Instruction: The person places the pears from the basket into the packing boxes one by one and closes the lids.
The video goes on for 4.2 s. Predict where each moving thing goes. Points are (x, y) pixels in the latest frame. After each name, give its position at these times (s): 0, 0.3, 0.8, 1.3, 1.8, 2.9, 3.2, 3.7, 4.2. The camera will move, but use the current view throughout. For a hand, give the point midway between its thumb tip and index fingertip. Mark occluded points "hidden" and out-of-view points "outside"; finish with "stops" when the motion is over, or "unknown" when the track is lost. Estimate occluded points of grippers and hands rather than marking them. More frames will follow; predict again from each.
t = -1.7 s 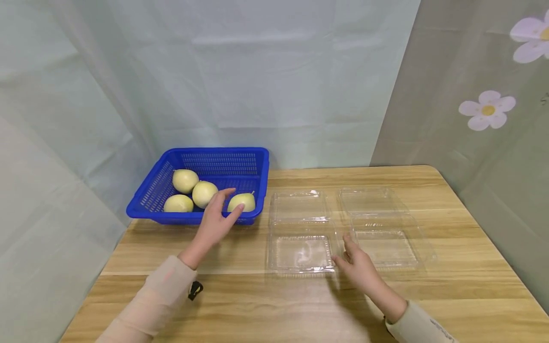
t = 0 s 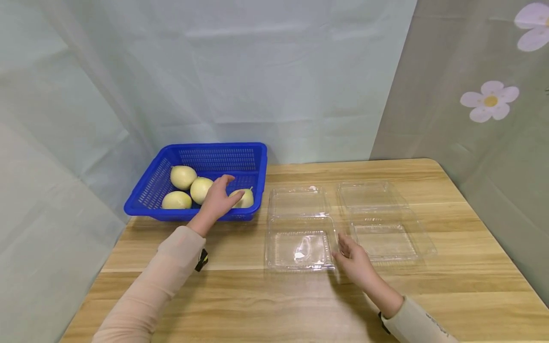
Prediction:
left hand: (228, 185) (228, 185) (229, 189) (232, 192) stops

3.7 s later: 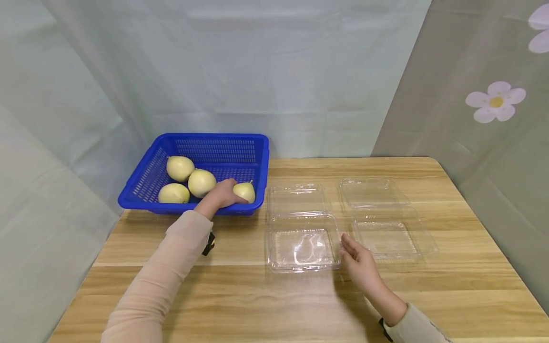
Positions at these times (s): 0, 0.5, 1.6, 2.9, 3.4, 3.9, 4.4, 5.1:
pale yellow pear: (244, 193) (242, 190) (241, 181) (237, 174) (238, 172) (241, 166) (243, 166) (258, 179)
left hand: (233, 194) (233, 191) (230, 182) (226, 175) (226, 172) (231, 166) (234, 167) (248, 181)

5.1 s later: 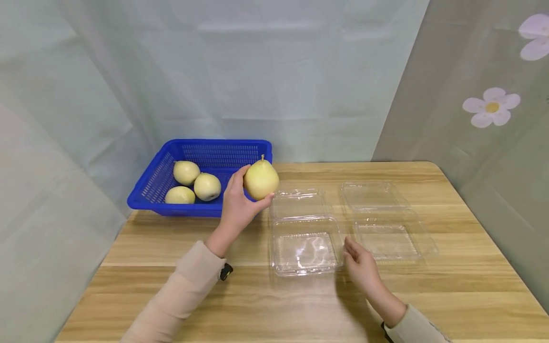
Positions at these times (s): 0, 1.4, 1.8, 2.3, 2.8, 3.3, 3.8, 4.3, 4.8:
pale yellow pear: (262, 179) (285, 219) (292, 226) (295, 232) (302, 234) (309, 235) (314, 240) stops
left hand: (252, 181) (277, 220) (283, 229) (288, 237) (295, 238) (301, 239) (306, 244) stops
right hand: (337, 246) (337, 246) (337, 246) (337, 246) (337, 246) (336, 246) (335, 246) (334, 247) (328, 254)

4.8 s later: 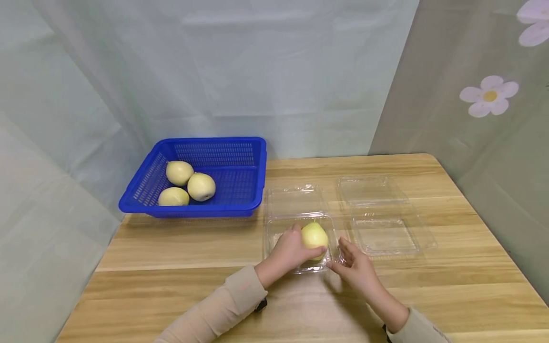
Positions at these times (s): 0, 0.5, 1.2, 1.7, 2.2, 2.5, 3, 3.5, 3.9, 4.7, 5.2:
left hand: (307, 242) (310, 243) (311, 241) (311, 240) (301, 230) (294, 224) (287, 218) (277, 211) (269, 203) (246, 188) (220, 182)

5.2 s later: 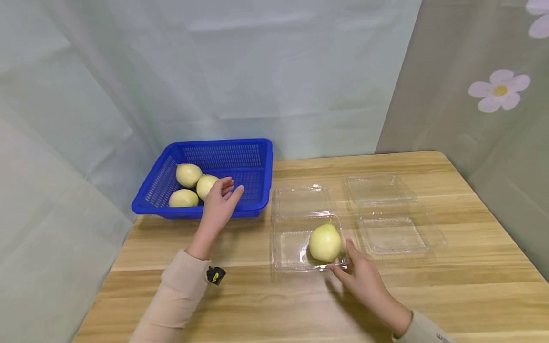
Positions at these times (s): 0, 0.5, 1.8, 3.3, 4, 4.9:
left hand: (227, 182) (197, 178) (196, 180) (201, 186) stops

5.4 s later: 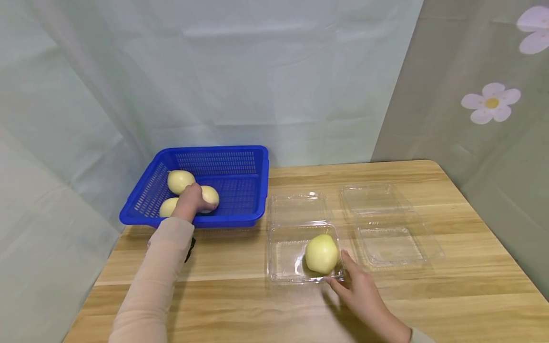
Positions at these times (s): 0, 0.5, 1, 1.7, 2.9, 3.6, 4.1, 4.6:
pale yellow pear: (207, 199) (208, 199) (208, 197) (207, 190) (203, 176) (206, 174) (211, 174) (220, 177)
left hand: (196, 199) (197, 200) (197, 199) (195, 193) (189, 176) (193, 174) (198, 175) (207, 178)

